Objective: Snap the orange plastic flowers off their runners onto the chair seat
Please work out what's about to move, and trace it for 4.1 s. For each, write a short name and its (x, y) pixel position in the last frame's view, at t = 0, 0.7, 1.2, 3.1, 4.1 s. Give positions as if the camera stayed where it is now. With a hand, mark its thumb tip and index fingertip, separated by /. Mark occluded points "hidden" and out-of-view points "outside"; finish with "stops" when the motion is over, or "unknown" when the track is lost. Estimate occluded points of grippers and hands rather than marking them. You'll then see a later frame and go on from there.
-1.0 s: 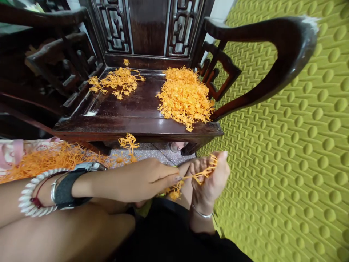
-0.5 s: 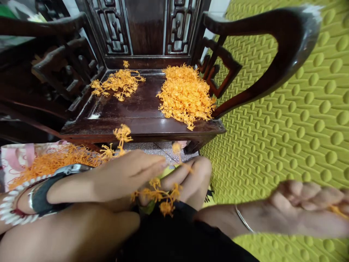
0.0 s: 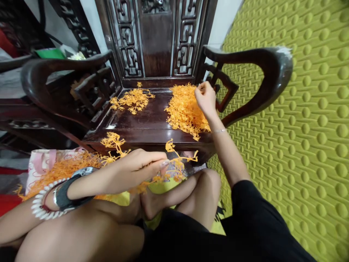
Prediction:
orange plastic flower runner: (158, 166) (178, 175) (150, 167) (264, 171) (231, 138)
left hand: (169, 161)/(158, 176) (184, 173)/(166, 180) (162, 146)/(151, 162) (172, 115)/(172, 132) (216, 166)/(214, 164)

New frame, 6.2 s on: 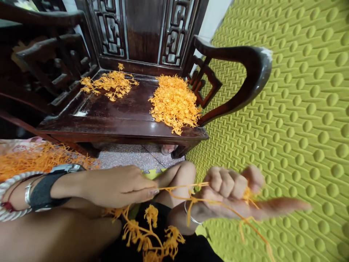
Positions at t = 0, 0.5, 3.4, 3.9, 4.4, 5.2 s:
orange plastic flower runner: (161, 207) (152, 186) (130, 206) (137, 183) (140, 201) (153, 157)
left hand: (158, 192)/(139, 201) (149, 162)/(136, 174) (152, 173)/(128, 195) unknown

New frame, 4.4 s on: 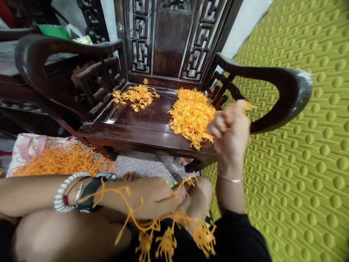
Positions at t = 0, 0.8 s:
orange plastic flower runner: (161, 217) (174, 173)
left hand: (184, 199)/(157, 205) (192, 149)/(180, 172)
right hand: (243, 96)/(230, 121) (182, 120)/(177, 133)

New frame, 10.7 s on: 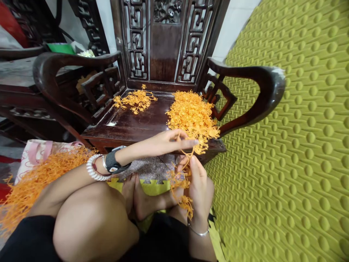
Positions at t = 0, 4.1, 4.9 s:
orange plastic flower runner: (187, 167) (184, 164) (188, 205)
left hand: (192, 146)/(187, 148) (166, 158)/(157, 169) (168, 208)/(155, 221)
right hand: (191, 156)/(180, 166) (163, 189)/(167, 163) (327, 227)/(257, 234)

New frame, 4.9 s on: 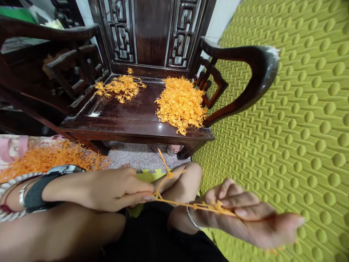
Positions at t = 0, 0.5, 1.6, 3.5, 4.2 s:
orange plastic flower runner: (172, 195) (144, 148) (173, 130) (156, 158) (138, 119)
left hand: (152, 199)/(139, 212) (135, 148)/(124, 163) (153, 127)/(137, 147) (127, 161)/(111, 179) (110, 115)/(109, 133)
right hand: (302, 211)/(236, 217) (308, 182)/(266, 193) (162, 172)/(160, 144) unknown

